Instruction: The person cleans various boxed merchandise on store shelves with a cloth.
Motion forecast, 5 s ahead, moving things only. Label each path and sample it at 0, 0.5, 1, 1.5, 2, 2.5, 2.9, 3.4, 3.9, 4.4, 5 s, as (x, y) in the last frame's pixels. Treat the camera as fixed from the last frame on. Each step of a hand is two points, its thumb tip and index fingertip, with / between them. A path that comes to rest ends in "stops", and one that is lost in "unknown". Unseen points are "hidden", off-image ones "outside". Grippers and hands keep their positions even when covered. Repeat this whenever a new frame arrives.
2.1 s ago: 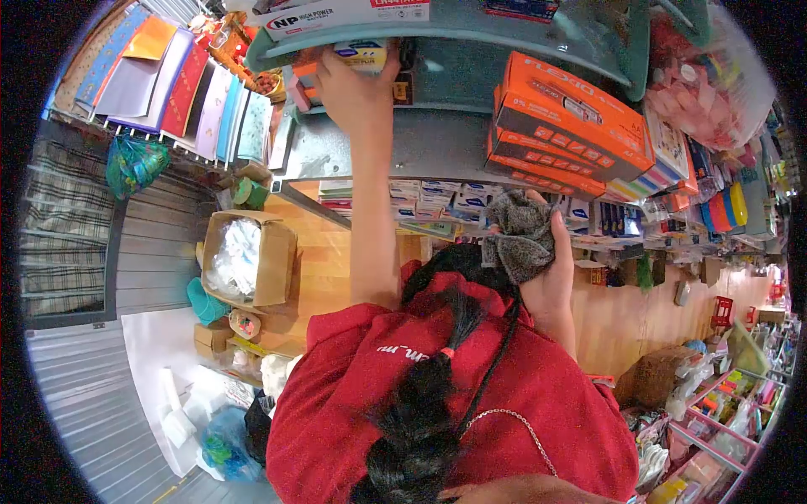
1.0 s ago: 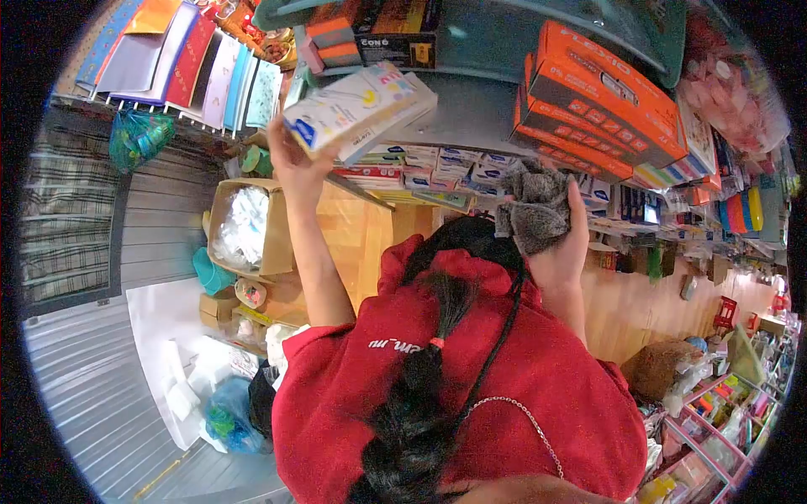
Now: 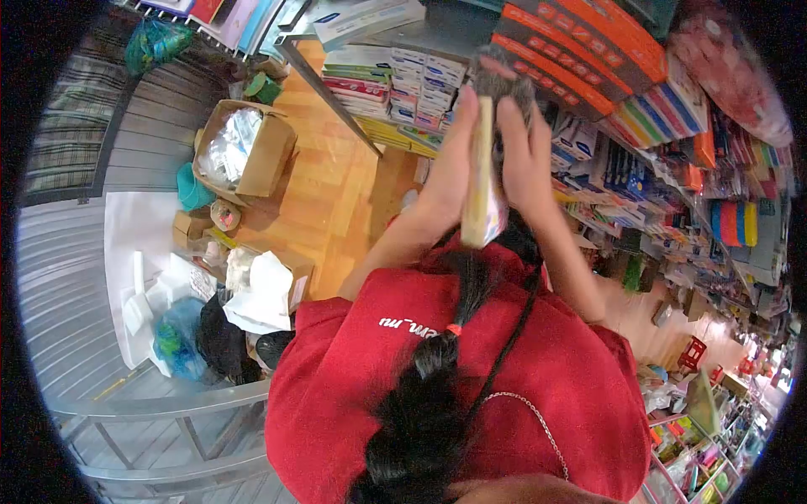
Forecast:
grey cleaning cloth: (504, 88) (572, 174) (567, 211) (542, 252) (547, 256) (597, 259) (571, 265) (594, 261) (615, 262) (563, 282) (548, 300)
white and yellow pen box: (482, 174) (532, 247) (533, 264) (533, 240) (561, 191) (578, 209) (557, 207) (569, 221) (585, 240) (574, 217) (564, 247)
left hand: (463, 96)/(508, 102) (541, 174)/(538, 157) (534, 151)/(577, 158) (513, 136)/(565, 153) (532, 147)/(560, 135) (584, 190)/(576, 157) (567, 170)/(569, 146) (584, 213)/(569, 175) (587, 259)/(578, 219) (589, 202)/(577, 163) (586, 211)/(588, 215)
right hand: (499, 110)/(494, 70) (566, 192)/(569, 148) (552, 238)/(565, 182) (530, 285)/(534, 238) (600, 223)/(582, 189) (619, 233)/(628, 180) (569, 257)/(602, 213) (584, 265)/(622, 215) (630, 234)/(630, 222) (632, 238)/(593, 183) (611, 226)/(579, 191)

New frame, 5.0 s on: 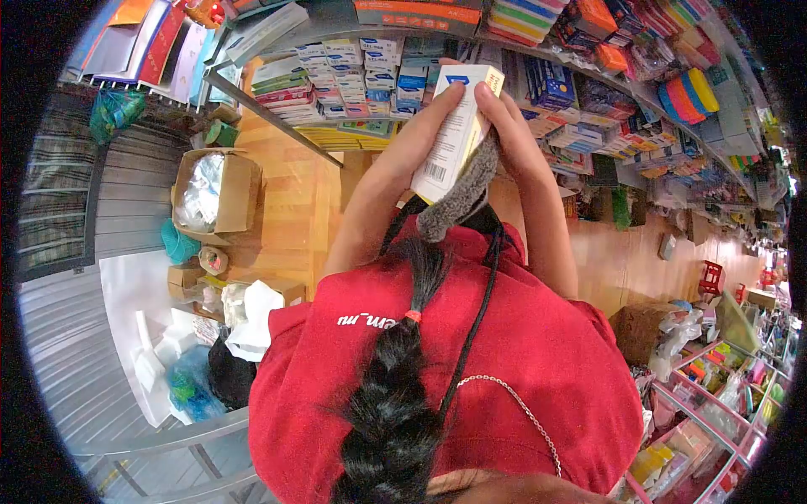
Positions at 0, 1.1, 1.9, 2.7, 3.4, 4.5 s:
grey cleaning cloth: (464, 192) (519, 156) (482, 137) (309, 79) (303, 88) (267, 133)
white and yellow pen box: (456, 132) (509, 98) (477, 105) (426, 65) (390, 74) (261, 79)
left hand: (452, 85)/(475, 100) (543, 148)/(552, 99) (495, 151)/(492, 114) (324, 64)/(314, 54) (312, 61)/(320, 56) (252, 102)/(259, 100)
right hand: (479, 84)/(453, 81) (533, 106)/(499, 76) (502, 101)/(473, 89) (458, 34)/(410, 28) (439, 41)/(398, 39) (280, 85)/(294, 63)

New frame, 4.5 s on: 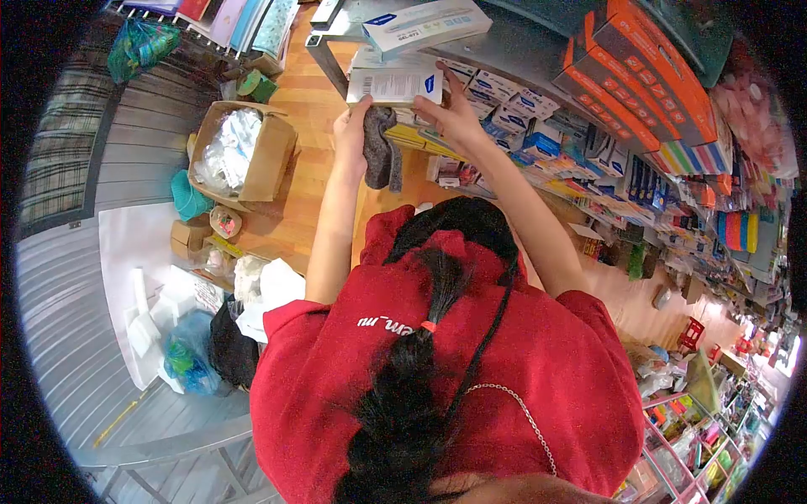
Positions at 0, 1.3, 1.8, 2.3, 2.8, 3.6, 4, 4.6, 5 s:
grey cleaning cloth: (381, 149) (383, 114) (395, 109) (393, 163) (436, 203) (535, 101) (601, 125) (641, 186) (620, 203)
white and yellow pen box: (396, 79) (381, 62) (387, 60) stops
white and light blue pen box: (426, 26) (426, 26) (426, 26) (424, 30) (470, 5) (490, 164) (520, 207) (596, 215) (571, 230)
left hand: (369, 102)/(376, 100) (365, 68)/(371, 74) (374, 58)/(379, 75) (374, 124)/(396, 126) (436, 211)/(445, 195) (543, 72)/(550, 28) (595, 114)/(612, 67) (647, 188)/(642, 130) (641, 188)/(650, 153)
right hand: (420, 99)/(435, 70) (481, 129)/(480, 118) (493, 135)/(490, 124) (430, 57)/(420, 9) (474, 22)/outside (535, 133)/(518, 101) (560, 168)/(571, 126) (654, 190)/(643, 148) (617, 194)/(583, 180)

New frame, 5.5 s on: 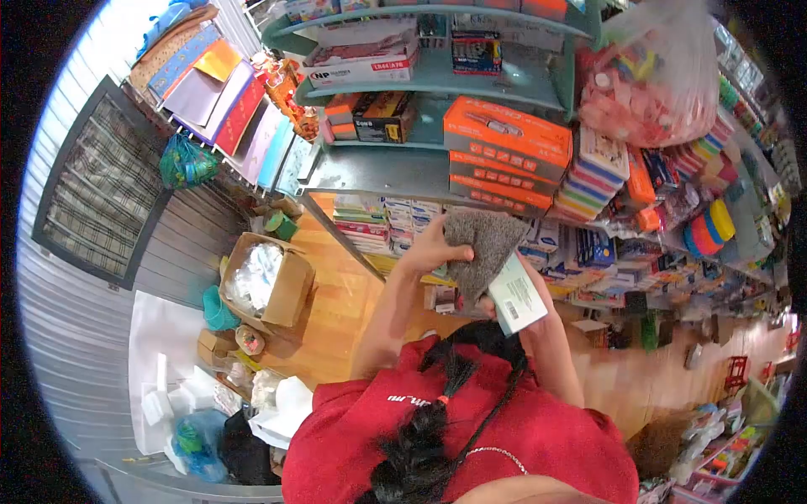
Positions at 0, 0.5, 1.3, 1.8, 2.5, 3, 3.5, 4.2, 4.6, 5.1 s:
grey cleaning cloth: (482, 247) (478, 251) (509, 254) (502, 236) (509, 248) (521, 237) (564, 263) (509, 255) (433, 249) (399, 256)
white and light blue pen box: (512, 287) (513, 297) (534, 252) (521, 255) (524, 252) (499, 284) (532, 230) (502, 255) (485, 270) (461, 227)
left hand: (473, 255)/(479, 218) (474, 270)/(479, 231) (498, 277)/(502, 243) (489, 252)/(496, 215) (494, 263)/(500, 222) (503, 247)/(512, 211) (549, 285)/(564, 249) (495, 243)/(499, 208) (440, 265)/(453, 228) (400, 276)/(406, 238)
right hand: (520, 249)/(487, 254) (521, 256)/(484, 274) (549, 243)/(541, 224) (535, 243)/(523, 225) (540, 241)/(524, 229) (514, 253)/(504, 234) (561, 255)/(540, 229) (520, 248)/(507, 228) (482, 248)/(475, 240) (450, 217)/(419, 214)

